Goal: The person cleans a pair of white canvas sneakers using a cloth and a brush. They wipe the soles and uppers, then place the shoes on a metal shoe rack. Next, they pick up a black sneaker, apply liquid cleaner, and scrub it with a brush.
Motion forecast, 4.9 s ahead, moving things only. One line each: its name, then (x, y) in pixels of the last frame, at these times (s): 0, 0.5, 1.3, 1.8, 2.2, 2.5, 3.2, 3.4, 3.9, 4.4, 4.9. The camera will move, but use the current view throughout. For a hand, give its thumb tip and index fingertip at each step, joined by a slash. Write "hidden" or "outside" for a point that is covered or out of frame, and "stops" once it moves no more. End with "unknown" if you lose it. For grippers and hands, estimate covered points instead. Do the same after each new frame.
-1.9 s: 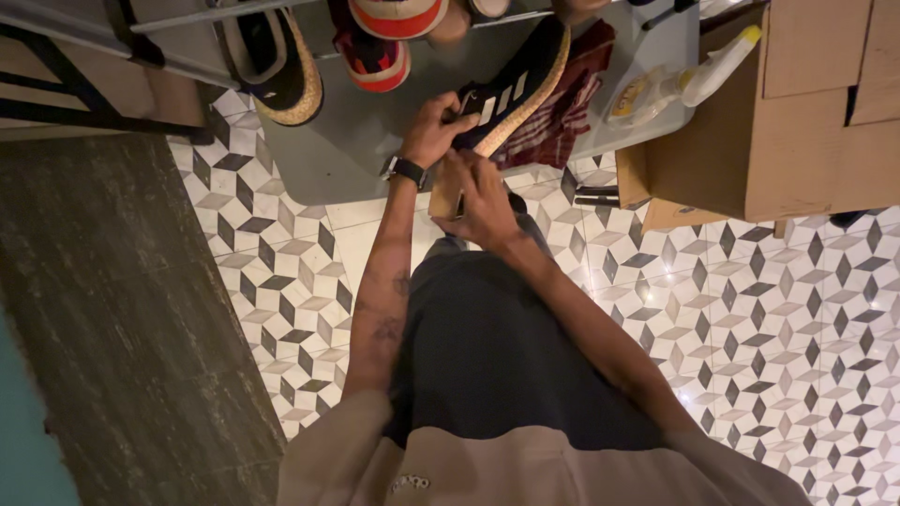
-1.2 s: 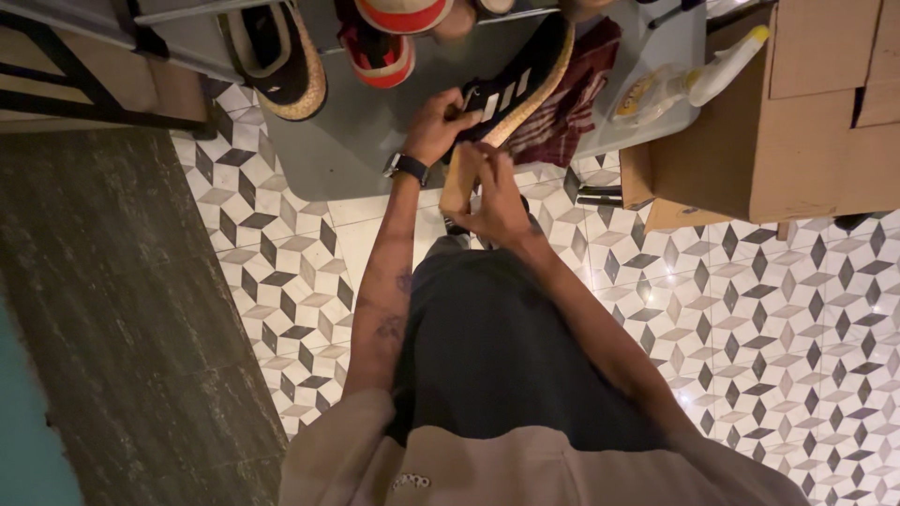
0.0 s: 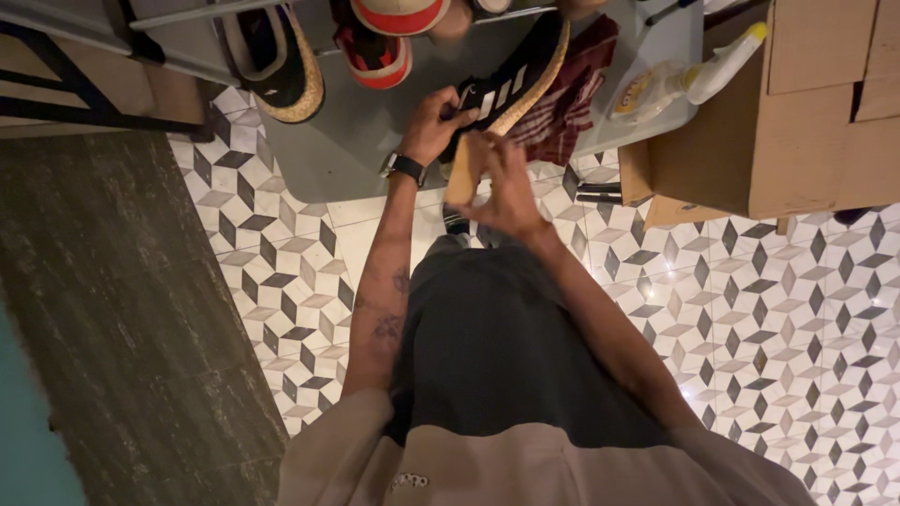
wooden scrub brush: (464, 170) (463, 167) (529, 109) (537, 96) (512, 126) (584, 49) (575, 50) (529, 101) (564, 56) (566, 55) (533, 90)
right hand: (452, 203)/(478, 132) (453, 197)/(478, 128) (506, 144)/(547, 69) (514, 134)/(559, 56) (499, 158)/(529, 83) (538, 89)/(611, 11) (538, 90)/(605, 12) (503, 142)/(551, 63) (533, 93)/(595, 16) (533, 88)/(596, 14) (507, 125)/(564, 52)

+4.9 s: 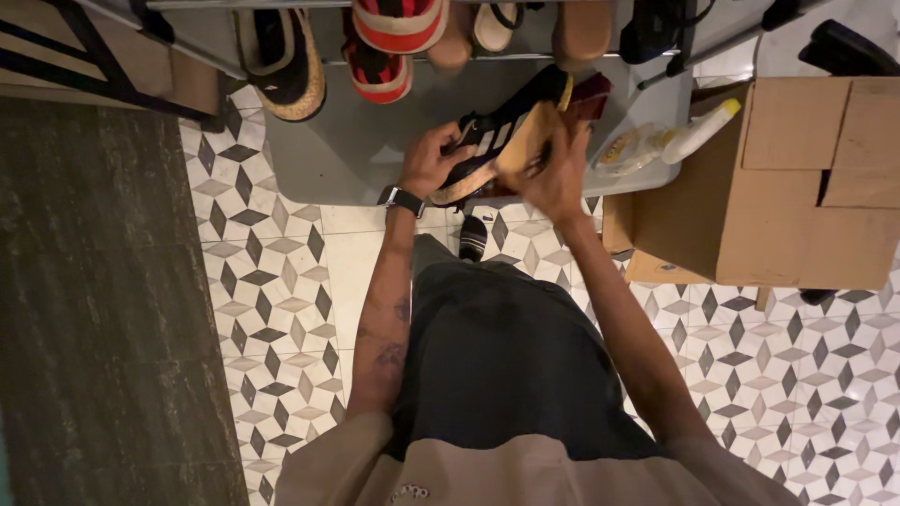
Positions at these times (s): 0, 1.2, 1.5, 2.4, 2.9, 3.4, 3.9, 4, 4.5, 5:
wooden scrub brush: (525, 141) (510, 161) (563, 106) (522, 140) (549, 120) (533, 136) (501, 160) (526, 143) (484, 169) (473, 182)
right hand: (497, 168)/(556, 111) (492, 191)/(532, 123) (524, 132)/(592, 78) (494, 169)/(547, 108) (515, 148)/(584, 89) (502, 165)/(564, 105) (481, 200)/(518, 125) (500, 177)/(550, 106) (473, 200)/(504, 134) (458, 217)/(484, 149)

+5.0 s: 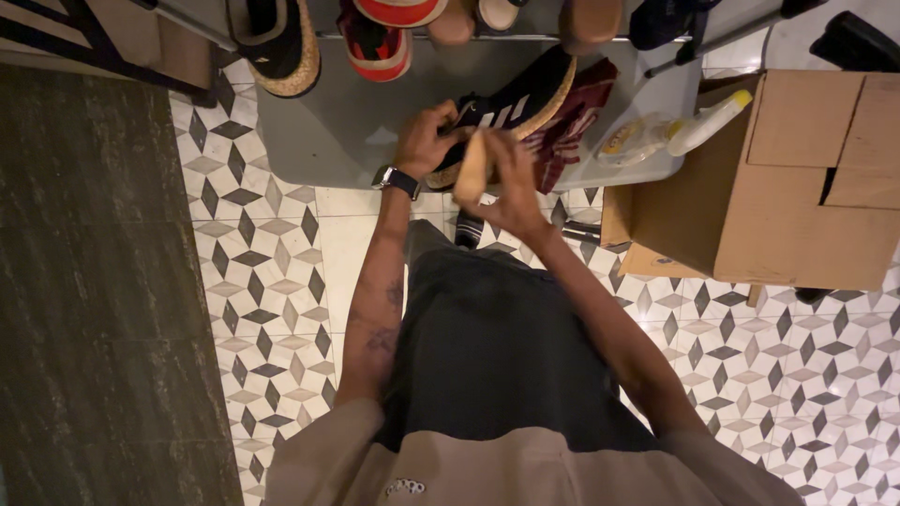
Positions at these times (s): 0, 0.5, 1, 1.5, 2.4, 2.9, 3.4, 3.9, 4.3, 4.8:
wooden scrub brush: (472, 169) (516, 143) (463, 179) (477, 166) (451, 191) (453, 189) (533, 132) (493, 154) (528, 128) (558, 112)
right hand: (456, 204)/(485, 134) (495, 177)/(536, 111) (455, 212)/(474, 141) (459, 198)/(495, 131) (444, 226)/(453, 156) (442, 222)/(457, 154) (510, 170)/(559, 98) (472, 189)/(507, 119) (498, 155)/(552, 94) (521, 144)/(588, 79)

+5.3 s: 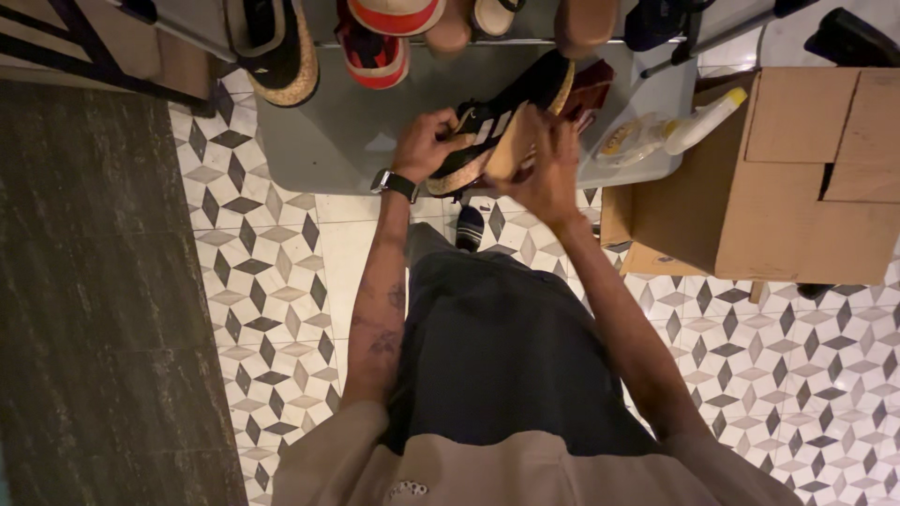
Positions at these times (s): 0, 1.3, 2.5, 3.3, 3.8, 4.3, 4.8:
wooden scrub brush: (513, 143) (561, 102) (488, 163) (511, 145) (461, 183) (465, 179) (509, 156)
right hand: (488, 179)/(530, 112) (525, 129)/(586, 68) (469, 196)/(512, 134) (487, 178)/(526, 118) (447, 221)/(469, 156) (447, 212)/(479, 147) (480, 190)/(522, 128)

